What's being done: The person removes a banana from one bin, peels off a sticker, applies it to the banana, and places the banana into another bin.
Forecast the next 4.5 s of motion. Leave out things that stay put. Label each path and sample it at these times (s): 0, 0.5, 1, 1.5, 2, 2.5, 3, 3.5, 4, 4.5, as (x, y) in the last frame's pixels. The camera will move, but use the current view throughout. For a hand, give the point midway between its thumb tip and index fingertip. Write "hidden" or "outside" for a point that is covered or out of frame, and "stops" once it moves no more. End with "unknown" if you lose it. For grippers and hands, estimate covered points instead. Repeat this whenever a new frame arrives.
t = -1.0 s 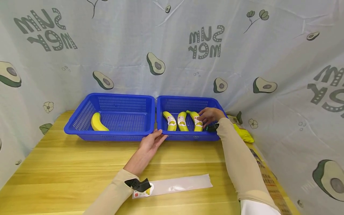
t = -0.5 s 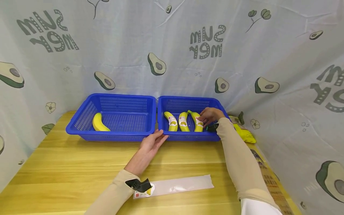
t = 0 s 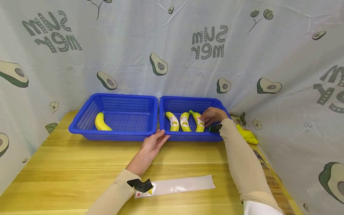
left hand: (168, 132) (167, 133) (161, 137) (149, 138) (128, 140) (103, 137) (82, 131) (77, 127) (79, 129) (79, 128)
right hand: (206, 119) (207, 117) (206, 112) (207, 107) (205, 99) (194, 90) (174, 85) (159, 85) (144, 89) (128, 104)

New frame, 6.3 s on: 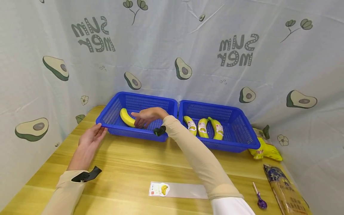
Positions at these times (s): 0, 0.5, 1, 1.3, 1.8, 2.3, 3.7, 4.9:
yellow banana: (127, 119) (133, 117) (133, 117) (133, 117) (133, 117) (133, 117) (151, 108) (170, 136)
left hand: (105, 123) (105, 123) (105, 123) (105, 123) (105, 123) (104, 124) (115, 128) (154, 127)
right hand: (138, 121) (150, 114) (151, 110) (148, 115) (147, 119) (145, 119) (168, 111) (191, 138)

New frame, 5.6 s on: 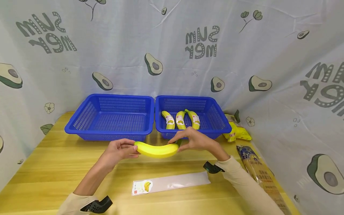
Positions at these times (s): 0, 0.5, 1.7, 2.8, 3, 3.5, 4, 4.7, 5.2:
yellow banana: (157, 151) (158, 158) (157, 158) stops
banana label sticker: (142, 187) (142, 187) (142, 187) (143, 183) (143, 183) (149, 183) (155, 175) (157, 172) (158, 172)
white sticker backing strip: (171, 183) (171, 183) (171, 183) (171, 180) (171, 180) (175, 181) (180, 175) (182, 169) (183, 169)
left hand: (142, 147) (145, 155) (144, 161) (144, 186) (143, 186) (149, 180) (156, 169) stops
right hand: (178, 149) (178, 157) (177, 158) (171, 159) (169, 161) (162, 170) (158, 174) (162, 170) (162, 170)

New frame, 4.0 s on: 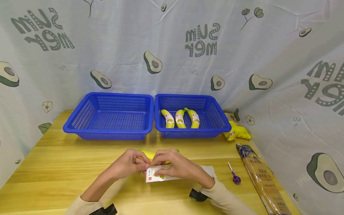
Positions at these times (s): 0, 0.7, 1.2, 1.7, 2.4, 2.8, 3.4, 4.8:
banana label sticker: (155, 174) (158, 171) (158, 171) (159, 170) (160, 171) (162, 170) (160, 161) (159, 158)
white sticker backing strip: (180, 174) (183, 168) (183, 168) (182, 165) (179, 165) (182, 170) (180, 173) (180, 173)
left hand: (155, 168) (157, 166) (158, 167) (158, 167) (156, 172) (154, 177) (151, 162) (155, 157)
right hand: (158, 173) (162, 170) (162, 170) (165, 169) (168, 168) (168, 166) (166, 159) (166, 154)

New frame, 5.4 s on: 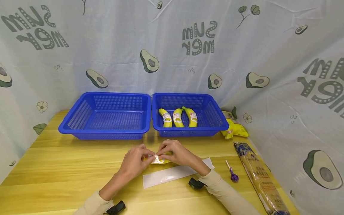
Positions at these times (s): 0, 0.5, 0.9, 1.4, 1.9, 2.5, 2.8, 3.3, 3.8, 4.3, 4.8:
yellow banana: (155, 159) (155, 158) (155, 158) (157, 158) (160, 159) (168, 152) (173, 145) (176, 132) (179, 121) (186, 111) (193, 104)
banana label sticker: (156, 159) (155, 158) (155, 158) (157, 158) (159, 159) (169, 152) (174, 144) (176, 132) (179, 119) (185, 108) (191, 101)
left hand: (161, 158) (159, 159) (158, 158) (158, 158) (160, 157) (157, 147) (159, 143) (162, 134) (162, 129) stops
right hand: (163, 158) (164, 159) (164, 160) (160, 157) (162, 157) (172, 148) (177, 140) (181, 128) (184, 116) (191, 104) (198, 98)

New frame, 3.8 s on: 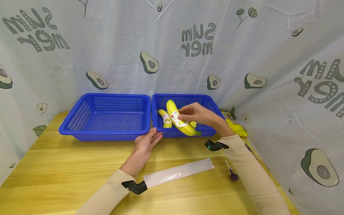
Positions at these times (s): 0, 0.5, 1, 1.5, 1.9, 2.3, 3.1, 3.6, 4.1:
yellow banana: (180, 121) (186, 111) (193, 105) (195, 106) (195, 111) (198, 114) (198, 117) stops
banana label sticker: (179, 119) (185, 108) (191, 102) (194, 103) (193, 109) (197, 112) (198, 117) stops
right hand: (184, 116) (191, 105) (197, 99) (201, 100) (201, 107) (204, 112) (206, 118) (205, 117) unknown

